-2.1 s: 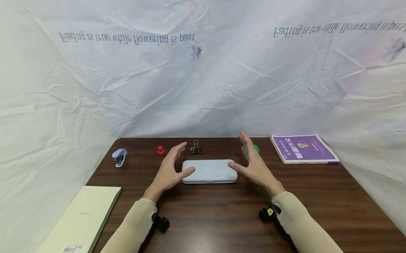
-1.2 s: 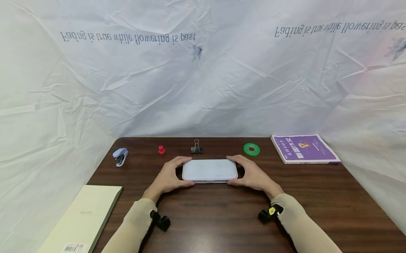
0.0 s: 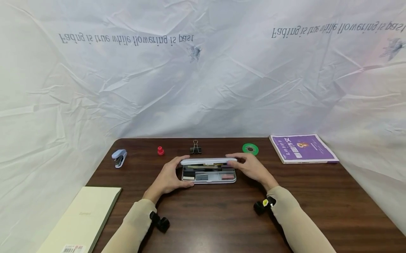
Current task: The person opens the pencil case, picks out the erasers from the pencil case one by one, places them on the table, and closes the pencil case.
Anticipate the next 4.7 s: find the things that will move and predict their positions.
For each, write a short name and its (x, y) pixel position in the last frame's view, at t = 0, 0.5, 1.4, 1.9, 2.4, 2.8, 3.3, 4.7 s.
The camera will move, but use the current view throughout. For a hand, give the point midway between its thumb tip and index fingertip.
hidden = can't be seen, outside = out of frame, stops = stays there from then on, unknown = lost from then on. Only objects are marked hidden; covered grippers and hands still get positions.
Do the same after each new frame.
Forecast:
gray eraser: hidden (227, 168) (227, 168) (226, 168) (225, 168) (231, 157) (252, 150) (274, 171)
right hand: (229, 160) (234, 152) (237, 150) (226, 168) (225, 170) (232, 159) (255, 154) (274, 173)

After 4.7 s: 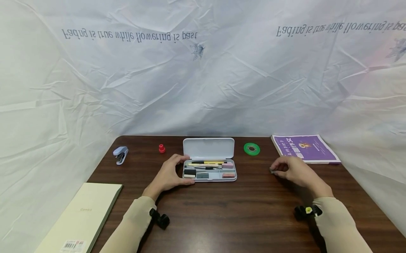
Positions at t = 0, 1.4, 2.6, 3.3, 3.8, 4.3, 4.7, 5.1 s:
light pink eraser: (228, 166) (228, 166) (230, 156) (266, 150) (279, 165) (279, 178) (280, 182) (281, 182)
right hand: (275, 173) (227, 160) (230, 158) (269, 153) (282, 167) (280, 181) (279, 184) (271, 169)

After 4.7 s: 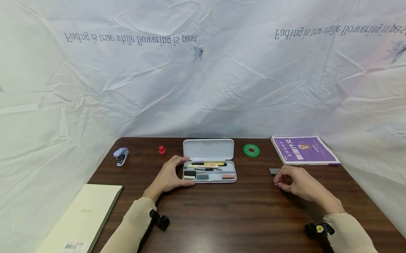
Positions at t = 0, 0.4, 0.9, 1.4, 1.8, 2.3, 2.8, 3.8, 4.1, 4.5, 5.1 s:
salmon red eraser: (228, 176) (228, 176) (228, 176) (228, 176) (227, 175) (227, 175) (235, 166) (251, 169) stops
right hand: (279, 185) (270, 170) (248, 153) (229, 160) (226, 175) (226, 179) (236, 167) (251, 171) (251, 174) (246, 163) (234, 165)

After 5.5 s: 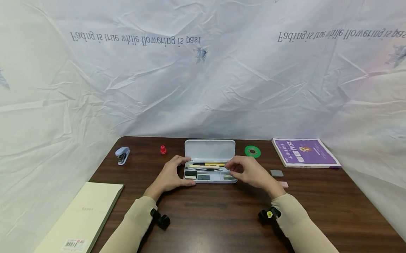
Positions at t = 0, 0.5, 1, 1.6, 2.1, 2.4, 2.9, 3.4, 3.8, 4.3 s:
pale yellow eraser: (229, 177) (228, 177) (229, 171) (250, 162) (256, 177) (256, 182) stops
right hand: (230, 173) (227, 178) (230, 173) (253, 164) (258, 178) (258, 185) (256, 185) (241, 161) (226, 155) (210, 156)

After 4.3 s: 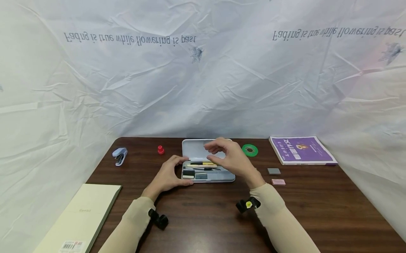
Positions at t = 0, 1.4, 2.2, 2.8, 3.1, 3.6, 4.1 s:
dark blue-gray eraser: (201, 176) (200, 176) (220, 159) (248, 153) (264, 157) (277, 178) (280, 190)
right hand: (207, 155) (200, 177) (222, 160) (252, 156) (268, 160) (281, 181) (283, 194)

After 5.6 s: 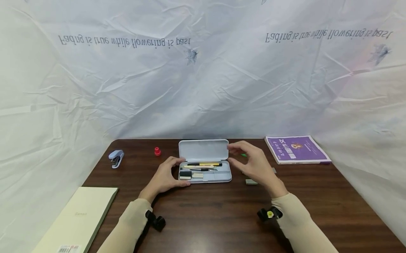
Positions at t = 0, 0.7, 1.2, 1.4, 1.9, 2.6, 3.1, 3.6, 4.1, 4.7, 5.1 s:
white eraser: (197, 176) (197, 176) (197, 176) (197, 176) (197, 174) (199, 170) (219, 163) (248, 168) (254, 186) (255, 196) (255, 196)
right hand: (230, 155) (199, 157) (196, 172) (195, 176) (195, 177) (196, 173) (217, 166) (249, 172) (255, 189) (256, 199) (256, 200)

